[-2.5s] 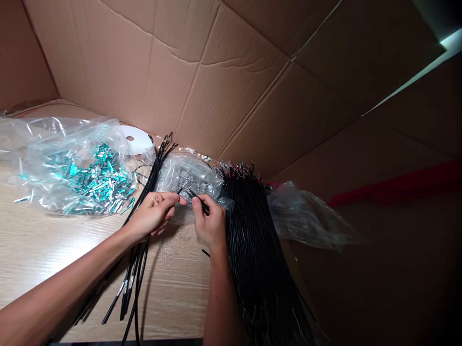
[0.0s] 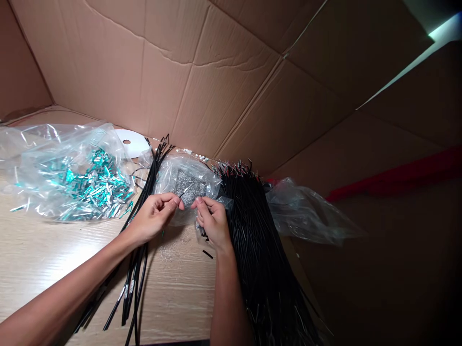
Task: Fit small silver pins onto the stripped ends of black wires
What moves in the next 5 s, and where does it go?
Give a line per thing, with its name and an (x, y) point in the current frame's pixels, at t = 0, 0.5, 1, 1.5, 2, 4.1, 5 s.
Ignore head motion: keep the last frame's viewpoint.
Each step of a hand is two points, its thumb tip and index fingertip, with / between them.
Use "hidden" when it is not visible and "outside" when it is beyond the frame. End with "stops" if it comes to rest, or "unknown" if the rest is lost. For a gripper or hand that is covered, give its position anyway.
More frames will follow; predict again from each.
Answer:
black wire with stripped end: (145, 259) (145, 262) (145, 262) (156, 260) stops
small black snips: hidden hidden hidden (208, 201) (204, 202) (195, 196) (204, 198)
left hand: (182, 197)/(183, 211) (184, 205)/(183, 216) (184, 204)/(182, 216) (187, 202)/(186, 212) (188, 206)/(186, 217) (185, 201)/(181, 208) (186, 206)/(182, 213)

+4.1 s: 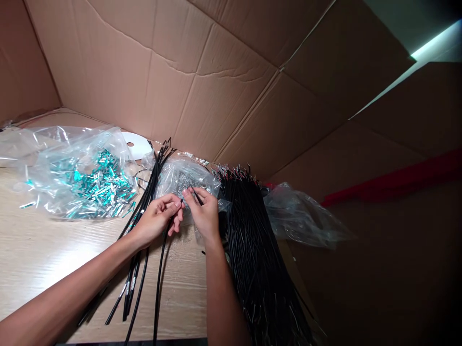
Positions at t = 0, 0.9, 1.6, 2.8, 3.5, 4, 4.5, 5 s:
black wire with stripped end: (162, 258) (159, 257) (160, 256) (145, 264) (147, 253) (144, 256) (143, 261) (142, 263)
small black snips: (196, 197) (205, 199) (202, 204) (200, 200) (196, 203) (187, 189) (176, 173) (204, 203)
left hand: (187, 202)/(183, 208) (187, 206)/(183, 213) (187, 203)/(186, 213) (179, 208)/(181, 211) (181, 202)/(179, 213) (176, 200)/(179, 210) (177, 202)/(174, 205) (181, 202)/(175, 208)
right hand: (186, 190)/(187, 195) (192, 192)/(191, 195) (197, 198)/(191, 205) (188, 194)/(188, 202) (185, 200)/(185, 201) unknown

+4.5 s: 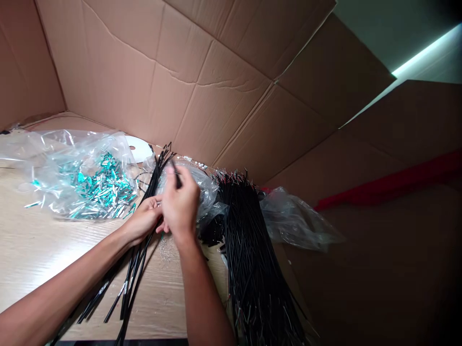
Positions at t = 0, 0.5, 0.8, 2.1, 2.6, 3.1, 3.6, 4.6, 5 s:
black wire with stripped end: (144, 259) (143, 261) (152, 261) (154, 256) (150, 272) (155, 260) (152, 258) (151, 257) (156, 258)
small black snips: (177, 176) (203, 205) (208, 202) (260, 271) (228, 202) (240, 233) (202, 205) (201, 200) (200, 197)
left hand: (177, 203)/(174, 207) (181, 204)/(174, 210) (186, 216)/(186, 221) (195, 194)/(194, 203) (205, 215)/(201, 227) (192, 207)/(191, 212) (187, 207)/(183, 212) (185, 204)/(183, 214) (188, 211)/(185, 219)
right hand: (168, 171)/(164, 170) (190, 201)/(190, 204) (202, 192)/(201, 200) (248, 262)/(232, 254) (219, 201)/(207, 202) (236, 222)/(229, 222) (196, 201)/(195, 193) unknown

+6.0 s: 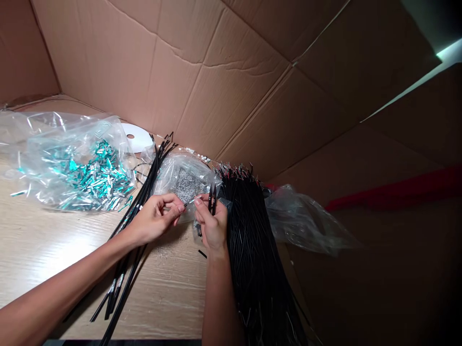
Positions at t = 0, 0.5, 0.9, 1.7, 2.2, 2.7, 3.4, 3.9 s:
black wire with stripped end: (141, 257) (129, 267) (128, 264) (138, 262) (140, 257) (136, 260) (142, 259) (140, 260)
small black snips: (212, 200) (207, 204) (196, 203) (198, 204) (196, 203) (200, 207) (197, 203) (209, 201)
left hand: (188, 206)/(181, 217) (181, 214)/(181, 221) (183, 206)/(178, 217) (184, 205)/(181, 215) (181, 202)/(180, 207) (177, 202)/(177, 209) (183, 199)/(182, 210) (181, 200)/(180, 207)
right hand: (198, 199)/(198, 199) (194, 203)/(193, 209) (184, 198)/(182, 202) (191, 200)/(193, 197) (189, 201)/(191, 204) (192, 197)/(192, 213) (189, 199)/(190, 206) (200, 195)/(198, 208)

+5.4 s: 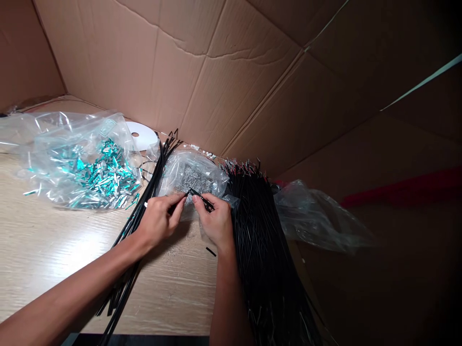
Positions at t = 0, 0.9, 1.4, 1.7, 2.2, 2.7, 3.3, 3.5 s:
black wire with stripped end: (140, 262) (147, 256) (148, 256) (142, 256) (143, 256) (139, 264) (146, 257) (144, 262)
left hand: (185, 202)/(189, 199) (191, 195)/(189, 211) (191, 195)/(189, 210) (184, 195)/(182, 203) (190, 199)/(187, 211) (184, 205)/(188, 200) (193, 199)/(194, 212) (195, 203)/(190, 217)
right hand: (195, 197)/(195, 207) (194, 196)/(194, 204) (201, 197)/(198, 205) (194, 197)/(193, 204) (205, 194)/(200, 208) (199, 196)/(198, 210) (213, 190)/(204, 200) unknown

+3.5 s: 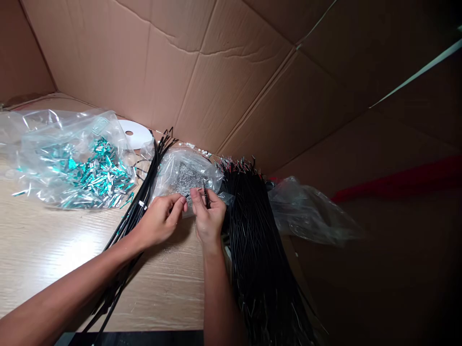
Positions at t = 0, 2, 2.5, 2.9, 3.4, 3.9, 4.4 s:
black wire with stripped end: (138, 259) (133, 258) (141, 253) (140, 254) (139, 250) (137, 252) (132, 257)
small black snips: hidden (189, 174) (204, 193) (207, 192) (212, 190) (213, 204) (206, 204)
left hand: (190, 200)/(184, 214) (182, 199)/(183, 201) (184, 195)/(184, 198) (186, 198)/(185, 202) (187, 199)/(193, 206) (187, 194)/(185, 203) (181, 196)/(183, 202)

